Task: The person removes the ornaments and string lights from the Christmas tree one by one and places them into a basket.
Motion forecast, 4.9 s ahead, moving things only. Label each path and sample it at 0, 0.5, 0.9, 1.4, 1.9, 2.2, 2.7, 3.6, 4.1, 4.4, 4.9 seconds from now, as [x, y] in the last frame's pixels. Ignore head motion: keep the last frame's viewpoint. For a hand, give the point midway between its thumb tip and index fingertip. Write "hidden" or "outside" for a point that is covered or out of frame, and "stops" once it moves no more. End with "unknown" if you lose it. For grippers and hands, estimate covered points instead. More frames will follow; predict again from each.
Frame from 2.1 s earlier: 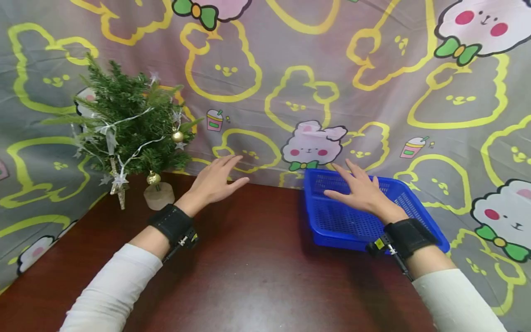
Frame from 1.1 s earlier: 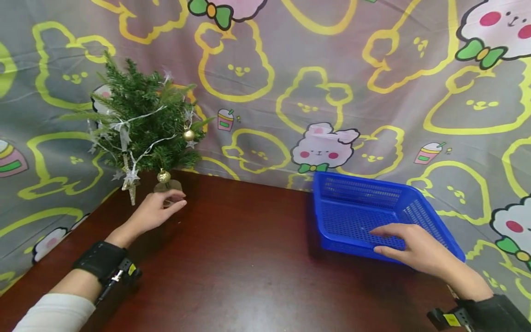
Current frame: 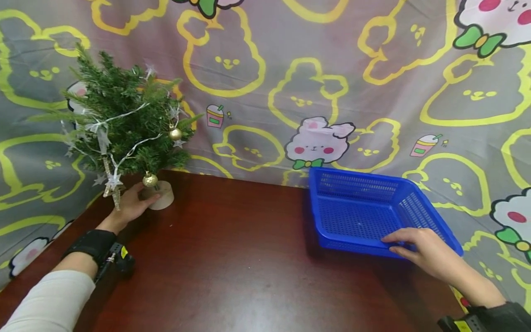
small Christmas tree: [129, 121] [129, 121] [137, 124] [159, 129] [181, 133] [196, 136] [220, 138] [258, 141] [269, 143] stops
glittery gold ball ornament: [150, 180] [150, 180] [157, 185] [178, 190] [199, 195] [212, 197] [236, 199] [275, 203] [288, 205] [292, 203] [295, 204]
smooth gold ball ornament: [175, 134] [175, 134] [183, 137] [204, 142] [227, 148] [240, 149] [263, 152] [304, 156] [314, 157] [318, 158] [320, 157]
left hand: [152, 187] [153, 187] [158, 190] [173, 196] [193, 202] [201, 202] [220, 206] [249, 205] [260, 208] stops
right hand: [387, 247] [386, 247] [387, 247] [387, 247] [387, 247] [387, 247] [386, 247] [386, 247] [386, 247] [385, 247] [354, 224]

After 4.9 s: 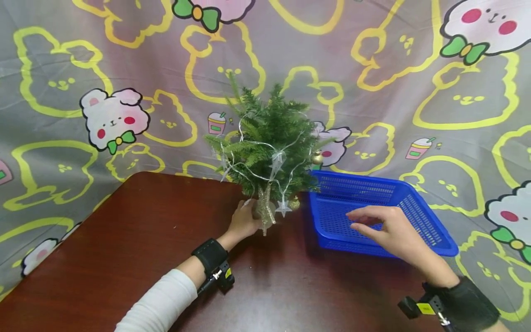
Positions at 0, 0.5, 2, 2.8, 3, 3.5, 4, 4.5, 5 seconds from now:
glittery gold ball ornament: [293, 203] [293, 203] [293, 203] [294, 204] [295, 204] [299, 203] [301, 199] stops
left hand: [262, 213] [233, 190] [216, 135] [210, 139] stops
right hand: [351, 222] [322, 210] [298, 195] [296, 196] [296, 196] [301, 191] [302, 187] [304, 184] [301, 180]

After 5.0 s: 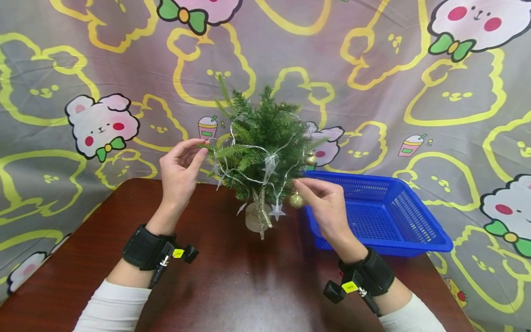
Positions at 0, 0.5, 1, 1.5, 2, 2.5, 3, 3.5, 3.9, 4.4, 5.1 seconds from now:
glittery gold ball ornament: [296, 200] [294, 202] [298, 205] [308, 208] [319, 212] [336, 209] [345, 210] [353, 213] [356, 215] [360, 220] [357, 223]
right hand: [294, 182] [291, 183] [294, 188] [304, 191] [315, 194] [331, 192] [340, 193] [349, 196] [353, 201] [355, 206] [352, 212]

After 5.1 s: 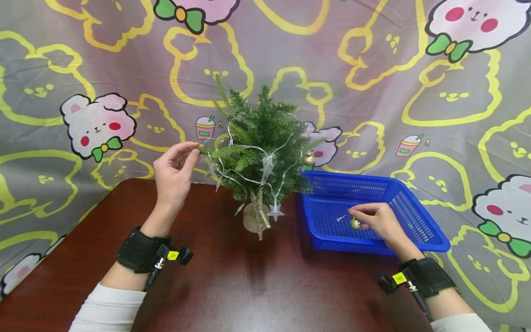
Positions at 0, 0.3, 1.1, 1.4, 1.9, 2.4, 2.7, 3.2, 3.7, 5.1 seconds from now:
glittery gold ball ornament: [355, 223] [354, 227] [355, 234] [356, 236] hidden hidden hidden hidden hidden hidden
right hand: [349, 212] [347, 217] [348, 227] [349, 231] [350, 235] [350, 235] [350, 233] [349, 223] [336, 197] [311, 148]

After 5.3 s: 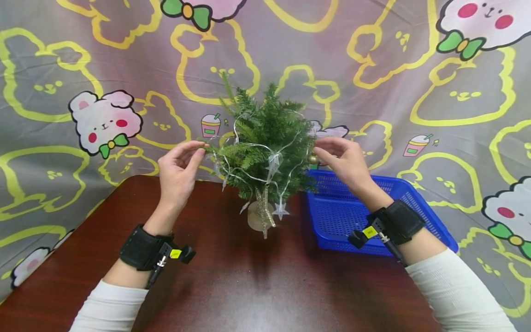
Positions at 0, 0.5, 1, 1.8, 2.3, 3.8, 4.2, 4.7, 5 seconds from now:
smooth gold ball ornament: [314, 159] [313, 159] [313, 159] [317, 156] [320, 153] [323, 153] [328, 156] [339, 165] [346, 170]
right hand: [315, 146] [312, 145] [314, 144] [317, 140] [318, 135] [317, 134] [322, 136] [333, 146] [340, 151]

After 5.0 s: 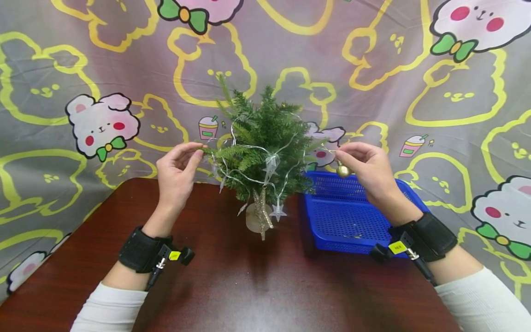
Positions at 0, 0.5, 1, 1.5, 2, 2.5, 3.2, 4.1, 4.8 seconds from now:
smooth gold ball ornament: [343, 171] [351, 180] [359, 194] [362, 203] [360, 209] [357, 214] [355, 226] [355, 235] hidden
right hand: [336, 152] [346, 163] [353, 178] [355, 188] [354, 195] [350, 201] [347, 217] [346, 229] [344, 234]

